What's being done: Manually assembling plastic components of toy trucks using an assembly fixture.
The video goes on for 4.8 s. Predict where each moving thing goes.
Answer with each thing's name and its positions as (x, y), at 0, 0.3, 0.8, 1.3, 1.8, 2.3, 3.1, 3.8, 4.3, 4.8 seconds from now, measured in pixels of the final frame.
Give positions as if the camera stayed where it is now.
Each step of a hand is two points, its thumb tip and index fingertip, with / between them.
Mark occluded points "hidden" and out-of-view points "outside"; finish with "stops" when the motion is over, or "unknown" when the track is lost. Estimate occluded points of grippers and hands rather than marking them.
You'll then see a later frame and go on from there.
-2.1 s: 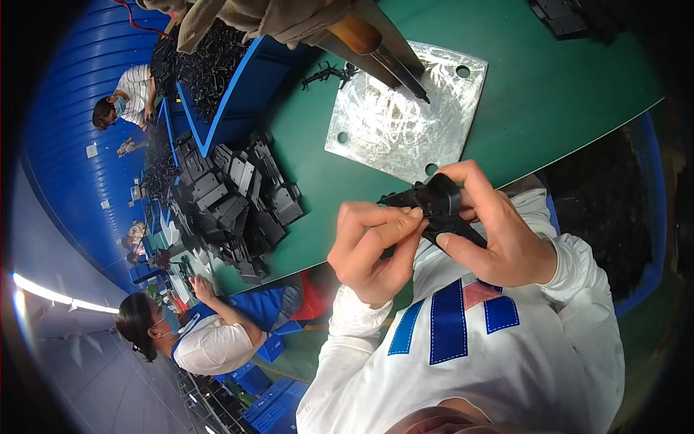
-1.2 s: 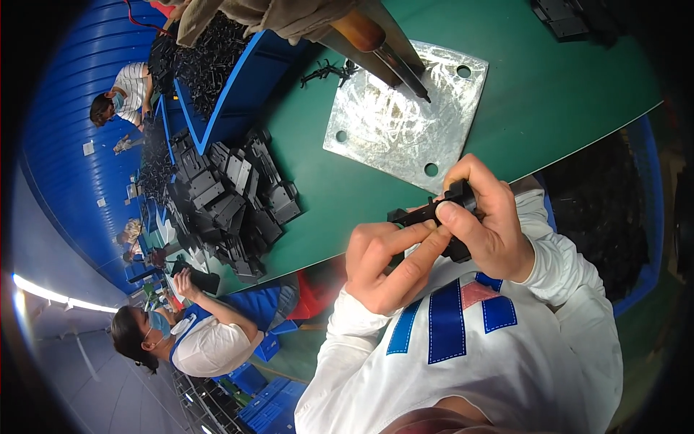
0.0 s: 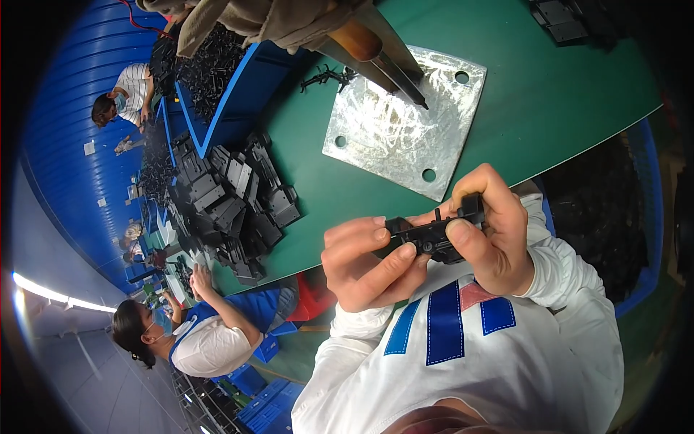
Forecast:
black plastic toy truck chassis: (436, 234) (434, 237) (432, 235) (433, 226) (428, 231) (426, 236) (427, 223) (421, 204) (426, 209) (426, 214)
left hand: (420, 241)/(406, 252) (416, 246)/(401, 247) (430, 261)/(378, 256) (422, 241)/(394, 233) (424, 247)/(380, 239) (418, 267)/(384, 223) (404, 250)/(375, 214) (398, 221)/(374, 195) (411, 232)/(380, 213) (421, 235)/(386, 208)
right hand: (443, 224)/(455, 205) (437, 227)/(452, 205) (437, 228)/(453, 204) (427, 216)/(444, 205) (423, 229)/(442, 206) (422, 241)/(437, 208) (412, 240)/(415, 196) (419, 233)/(397, 211) (426, 237)/(402, 224) (427, 242)/(400, 215)

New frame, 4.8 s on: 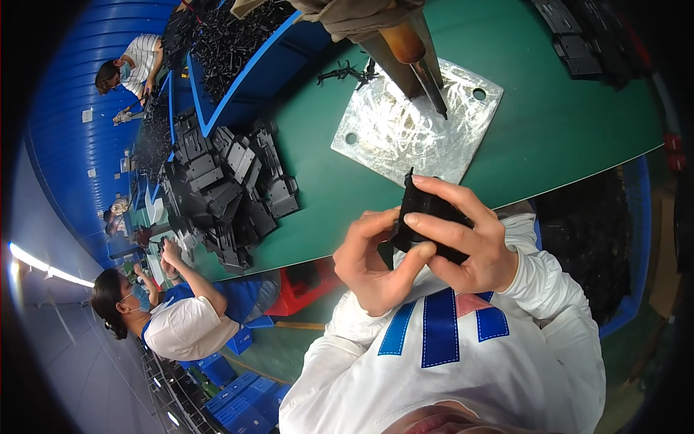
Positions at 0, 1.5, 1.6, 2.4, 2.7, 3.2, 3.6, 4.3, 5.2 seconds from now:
black plastic toy truck chassis: (434, 219) (481, 196) (481, 199) (480, 203) stops
left hand: (424, 240)/(395, 209) (418, 161)/(409, 139) (419, 166)/(407, 144) (407, 165)/(401, 146) stops
right hand: (430, 247)/(411, 217) (482, 133)/(434, 144) (482, 137)/(434, 146) stops

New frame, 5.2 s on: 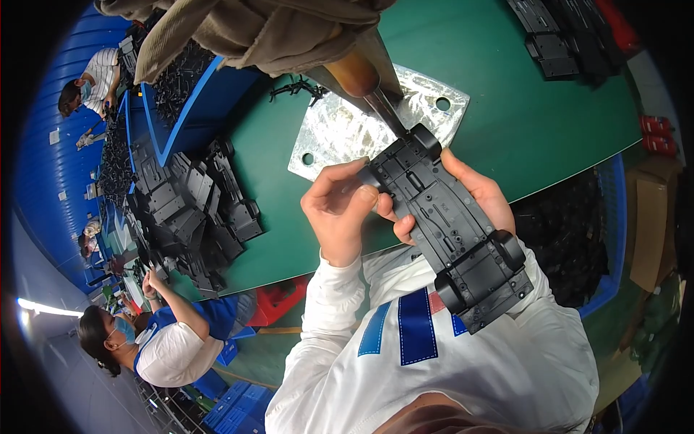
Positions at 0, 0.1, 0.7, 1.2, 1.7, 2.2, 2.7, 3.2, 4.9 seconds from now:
black plastic toy truck chassis: (445, 221) (445, 221) (443, 219) (443, 222) (445, 220) (448, 216) (458, 207) (464, 211) (467, 208)
left hand: (369, 187)/(362, 165) (370, 187)/(361, 165) (370, 187)/(361, 165) (368, 188)/(360, 166) (373, 189)/(364, 165) (378, 186)/(369, 161) (395, 176)/(384, 148) (398, 172)/(390, 142) (393, 166)/(392, 140)

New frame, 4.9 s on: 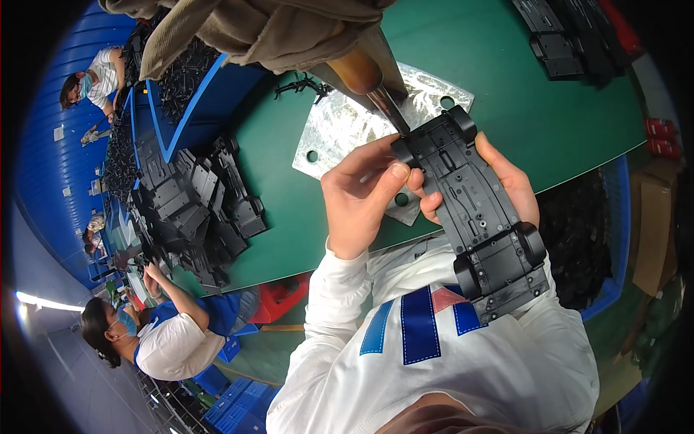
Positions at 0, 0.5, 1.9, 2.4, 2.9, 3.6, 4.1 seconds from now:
black plastic toy truck chassis: (471, 207) (470, 209) (469, 206) (471, 207) (469, 206) (468, 203) (439, 204)
left hand: (397, 165)/(397, 138) (397, 164)/(396, 140) (396, 163)/(395, 138) (398, 164)/(395, 139) (397, 164)/(396, 140) (400, 167)/(395, 142) (378, 179)/(371, 151)
right hand: (480, 132)/(423, 147) (480, 133)/(423, 146) (478, 129)/(421, 144) (481, 130)/(424, 142) (478, 130)/(423, 145) (474, 132)/(423, 147) (448, 147)/(395, 159)

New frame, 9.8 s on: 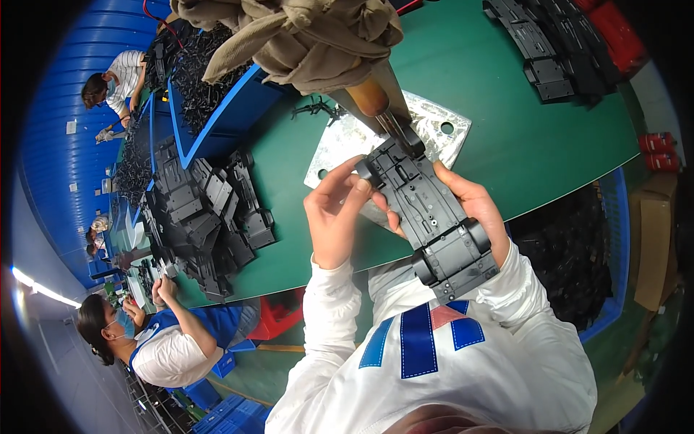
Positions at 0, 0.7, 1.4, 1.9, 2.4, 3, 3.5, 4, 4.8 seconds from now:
black plastic toy truck chassis: (424, 212) (423, 212) (449, 202) (450, 197) stops
left hand: (368, 186)/(365, 161) (366, 187)/(363, 164) (393, 176)/(385, 154) (392, 167)/(385, 143) (392, 167)/(387, 142) unknown
right hand: (438, 163)/(390, 177) (437, 164)/(389, 178) (465, 160)/(420, 172) (468, 150)/(423, 161) (468, 151)/(421, 162) (468, 150)/(422, 161) (467, 150)/(420, 162) (467, 150)/(421, 160) (467, 148)/(421, 156)

